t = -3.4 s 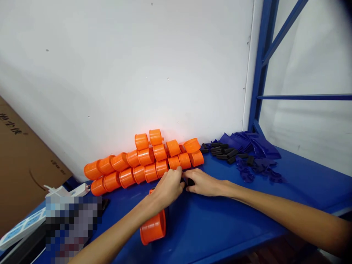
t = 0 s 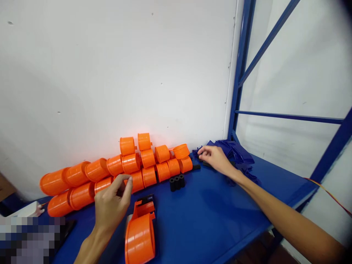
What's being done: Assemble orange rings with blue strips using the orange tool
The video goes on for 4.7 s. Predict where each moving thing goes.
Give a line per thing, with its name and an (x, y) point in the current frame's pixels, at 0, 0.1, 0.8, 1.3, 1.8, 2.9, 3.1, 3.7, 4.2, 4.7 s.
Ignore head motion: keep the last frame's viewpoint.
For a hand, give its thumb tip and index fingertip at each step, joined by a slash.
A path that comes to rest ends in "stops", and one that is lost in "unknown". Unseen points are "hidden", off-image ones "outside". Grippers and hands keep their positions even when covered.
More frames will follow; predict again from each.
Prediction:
black plastic tube: hidden (201, 153) (191, 178) (188, 175) (187, 178) stops
small bunch of black tubes: hidden hidden hidden hidden hidden (200, 175) (200, 188) (206, 194) (190, 203) (190, 198)
black plastic tube: hidden hidden hidden hidden hidden hidden hidden (210, 186) (199, 193) (206, 175)
left hand: (131, 180)/(131, 182) (131, 179)/(131, 182) (132, 181)/(132, 183) (134, 180)/(134, 183) (135, 180)/(134, 182) (129, 180)/(130, 183) (131, 188)/(132, 189) (213, 198)/(206, 192) (190, 204)/(191, 202) (193, 203)/(188, 193)
right hand: (199, 159)/(195, 156) (200, 156)/(198, 154) (192, 186)/(193, 183) (191, 173)/(193, 172) (189, 185)/(188, 179) (198, 176)/(201, 175) (200, 191)/(201, 188) (199, 186)/(203, 193) (193, 198)/(192, 199) (198, 177)/(200, 178)

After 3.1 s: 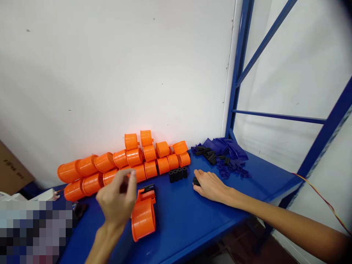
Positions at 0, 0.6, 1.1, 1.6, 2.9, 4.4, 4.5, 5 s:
small bunch of black tubes: (196, 181) (201, 184) (187, 192) (187, 188) (179, 186) (176, 180) stops
black plastic tube: hidden (204, 178) (195, 185) (202, 170) (189, 174) hidden hidden hidden
left hand: (137, 175)/(137, 176) (206, 189)/(201, 184) (187, 193)/(187, 192) (189, 193)/(185, 185) (179, 192)/(173, 185) (177, 192)/(177, 197) stops
right hand: (196, 184)/(197, 181) (194, 177)/(198, 184) (189, 188)/(189, 190) (195, 170)/(196, 172) (191, 180)/(190, 176) (200, 152)/(199, 147) (200, 153)/(199, 148) (198, 158)/(197, 154)

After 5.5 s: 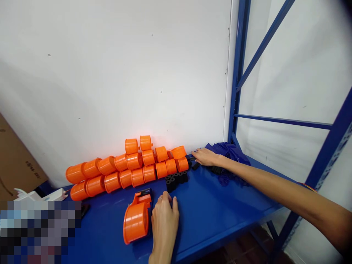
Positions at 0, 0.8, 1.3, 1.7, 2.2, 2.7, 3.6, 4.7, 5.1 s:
pair of black tubes: (196, 164) (190, 182) (183, 189) (182, 186) (181, 182) (181, 182) hidden hidden hidden
black plastic tube: hidden hidden hidden hidden hidden (197, 165) (190, 181) stops
left hand: (173, 197)/(173, 202) (178, 199)/(179, 197) (179, 197)/(180, 199) (180, 195)/(181, 196) (177, 195)/(179, 195) (166, 180)/(166, 179) (167, 170)/(166, 169) (174, 203)/(174, 196) (177, 206)/(180, 203)
right hand: (197, 161)/(194, 157) (189, 189)/(193, 188) (185, 195)/(190, 194) (186, 189)/(185, 194) (193, 168)/(191, 167) (195, 169)/(197, 167) (188, 185)/(189, 180) (205, 164)/(204, 160) (203, 161)/(203, 158)

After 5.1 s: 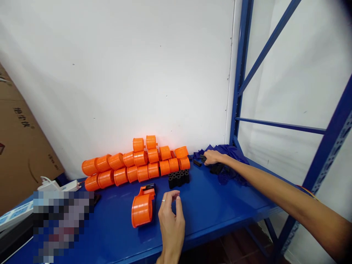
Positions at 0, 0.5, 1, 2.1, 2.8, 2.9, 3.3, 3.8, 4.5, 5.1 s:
handful of black tubes: (203, 158) (191, 191) (185, 200) (184, 193) (183, 195) (183, 196) (185, 195) (184, 193) (184, 191) (182, 188)
left hand: (178, 197)/(181, 196) (190, 199)/(186, 179) (191, 201)/(190, 191) (184, 197)/(188, 191) (185, 199)/(187, 192) (185, 199)/(187, 191) (184, 200)/(187, 189) (182, 198)/(183, 193) (178, 201)/(173, 195) (179, 194)/(171, 191)
right hand: (203, 161)/(204, 158) (191, 199)/(187, 196) (192, 213)/(192, 209) (199, 192)/(200, 188) (198, 190)/(197, 184) (196, 191)/(195, 182) (192, 193)/(192, 190) (189, 197)/(189, 194) (190, 196)/(196, 188) (186, 192)/(193, 187)

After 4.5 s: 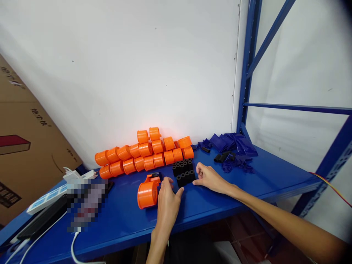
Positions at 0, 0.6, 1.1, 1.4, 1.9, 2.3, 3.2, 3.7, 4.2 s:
handful of black tubes: (186, 178) (185, 175) (182, 173) stops
left hand: (180, 187)/(175, 181) (182, 180)/(175, 178) (178, 179)/(173, 177) (178, 176)/(174, 178) (178, 177)/(172, 175) (171, 165)/(171, 163) (169, 163)/(171, 161) (167, 165)/(171, 162) (167, 164)/(173, 160)
right hand: (193, 183)/(197, 176) (188, 179)/(195, 174) (187, 176)/(195, 175) (186, 175)/(195, 176) (186, 173)/(193, 173) (198, 156)/(191, 158) (189, 144)/(184, 153) (170, 158)/(171, 155) (166, 155)/(166, 152)

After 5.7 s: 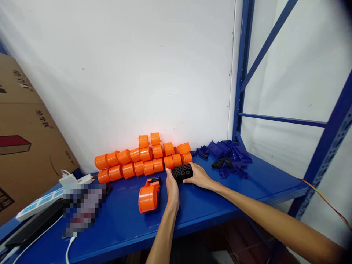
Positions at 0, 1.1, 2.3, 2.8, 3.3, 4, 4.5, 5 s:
black plastic tube: (203, 155) (203, 155) (203, 155) (203, 155) (203, 155) (199, 165) (193, 174) (194, 170)
left hand: (170, 168)/(173, 166) (173, 163)/(173, 164) (180, 184)/(173, 175) (177, 182)/(174, 173) stops
right hand: (183, 182)/(186, 166) (186, 156)/(180, 165) (194, 177)/(194, 171) (191, 180)/(193, 174) (192, 164)/(193, 165) (197, 170)/(200, 169) (195, 180)/(193, 176) (188, 165)/(188, 165)

